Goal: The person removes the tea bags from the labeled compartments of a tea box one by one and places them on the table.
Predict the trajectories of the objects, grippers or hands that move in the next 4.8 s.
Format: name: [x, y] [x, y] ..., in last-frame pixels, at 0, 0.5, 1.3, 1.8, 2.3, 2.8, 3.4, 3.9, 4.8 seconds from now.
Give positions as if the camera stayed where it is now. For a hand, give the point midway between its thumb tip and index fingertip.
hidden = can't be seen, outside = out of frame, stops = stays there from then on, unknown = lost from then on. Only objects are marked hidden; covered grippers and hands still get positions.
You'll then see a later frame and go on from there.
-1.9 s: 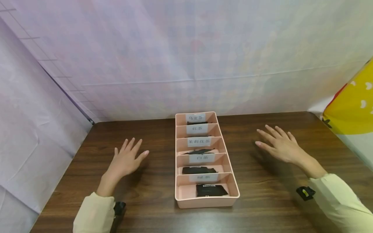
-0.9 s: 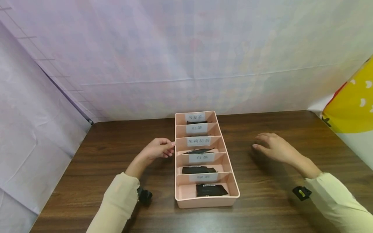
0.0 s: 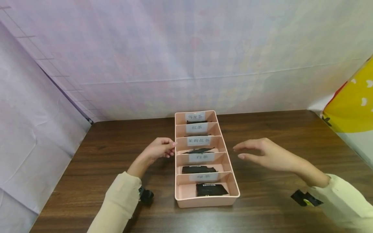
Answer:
orange and black tea bag: [211, 190] [211, 190] [210, 190] [210, 190] [211, 192] [218, 181] [242, 137] [252, 146] [249, 149]
right hand: [241, 152] [225, 187] [223, 194] [225, 195] [225, 194] [230, 170] [257, 128] [261, 133] [259, 142]

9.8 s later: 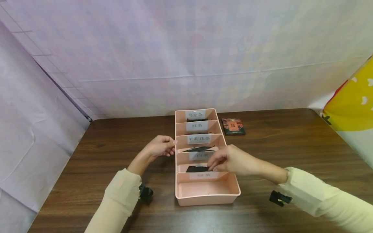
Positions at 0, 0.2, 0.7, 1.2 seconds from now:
teal green and black tea bag: [198, 169] [199, 169] [203, 164] [209, 147]
right hand: [216, 167] [218, 166] [219, 156] [226, 134]

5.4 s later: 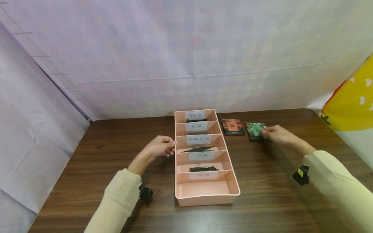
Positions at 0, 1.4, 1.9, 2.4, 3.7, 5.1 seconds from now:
right hand: [265, 131] [260, 124] [258, 120] [248, 121] [219, 163] [220, 169]

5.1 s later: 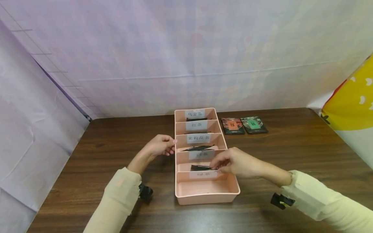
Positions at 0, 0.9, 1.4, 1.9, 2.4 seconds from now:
light green and black tea bag: [203, 168] [208, 167] [211, 161] [217, 148] hidden
right hand: [219, 169] [222, 162] [226, 152] [234, 138] unknown

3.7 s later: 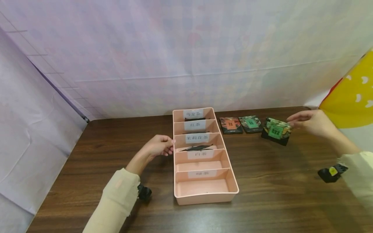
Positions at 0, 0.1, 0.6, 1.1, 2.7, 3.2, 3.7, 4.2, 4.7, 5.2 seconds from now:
light green and black tea bag: [277, 131] [280, 132] [285, 133] [284, 136] hidden [273, 124] stops
right hand: [291, 121] [294, 122] [301, 124] unknown

